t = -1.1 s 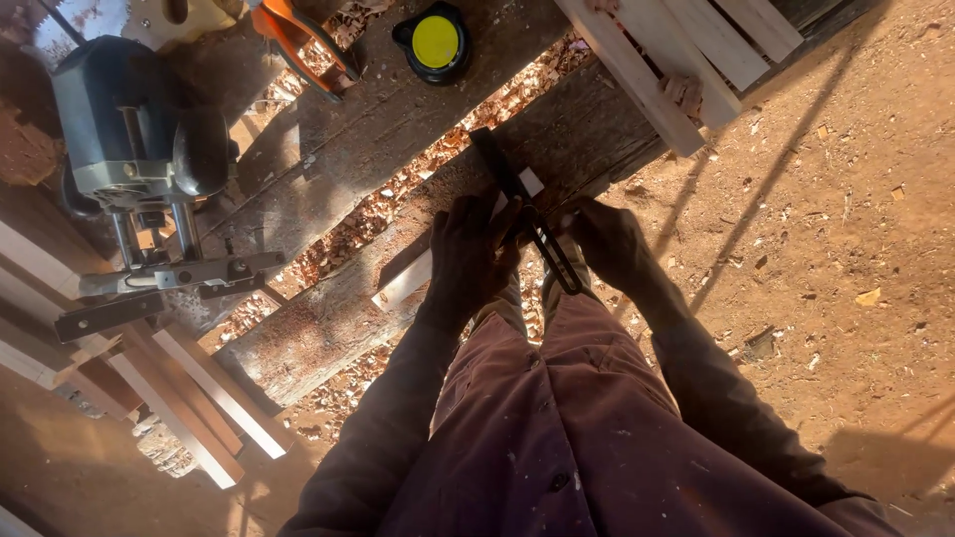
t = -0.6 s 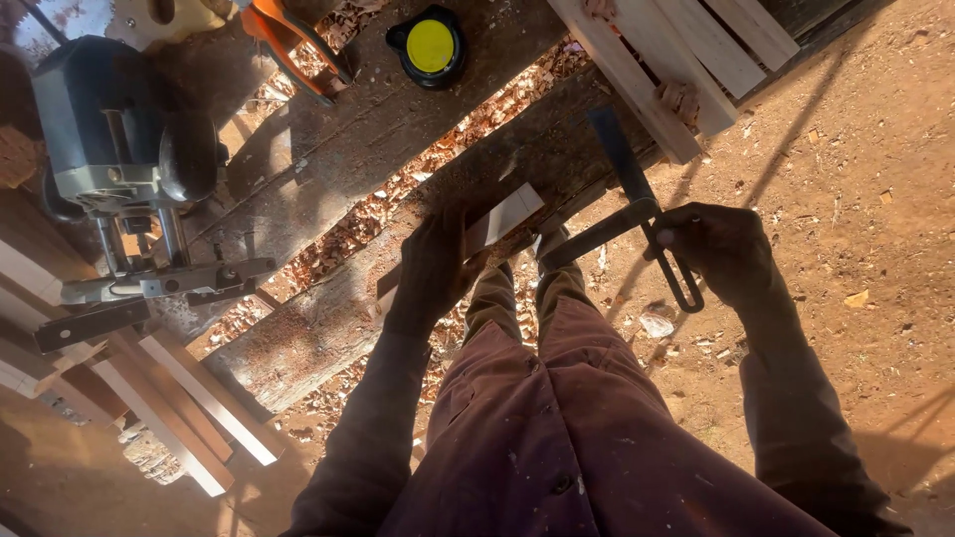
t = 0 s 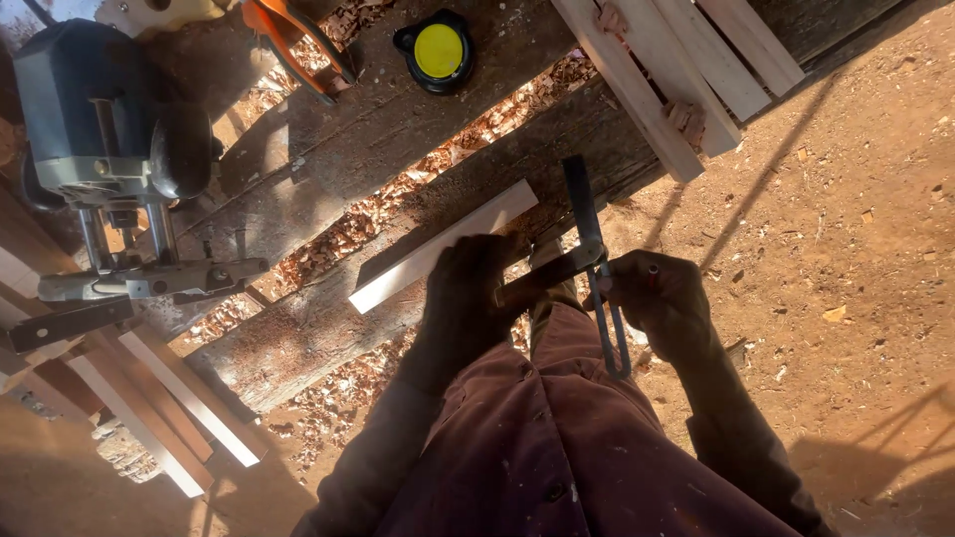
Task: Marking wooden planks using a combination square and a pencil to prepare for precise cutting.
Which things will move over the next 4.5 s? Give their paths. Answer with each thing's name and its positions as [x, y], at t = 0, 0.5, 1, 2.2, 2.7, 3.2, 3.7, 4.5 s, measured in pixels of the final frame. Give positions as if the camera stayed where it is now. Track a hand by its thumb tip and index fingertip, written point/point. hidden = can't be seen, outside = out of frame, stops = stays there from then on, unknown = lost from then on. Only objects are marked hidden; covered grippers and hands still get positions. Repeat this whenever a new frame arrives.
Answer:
black sliding bevel square: [592, 257] [494, 205] [493, 186] [481, 178] [488, 177] [509, 194] [575, 90] outside
short pale wooden strip: [445, 248] [433, 233] [427, 226] [424, 224] [429, 226] [442, 250] [440, 272] [201, 430]
left hand: [543, 279]/[520, 250] [494, 230]/[486, 222] [495, 197]/[489, 186] [476, 202]/[492, 182] [475, 207]/[494, 191] [498, 225]/[506, 206] [425, 297]/[415, 268] [274, 473]/[304, 465]
right hand: [601, 275]/[597, 277] [543, 250]/[543, 243] [530, 231]/[534, 226] [581, 187]/[562, 209] [524, 208]/[519, 191] [564, 221]/[569, 219] [611, 160]/[613, 154] outside

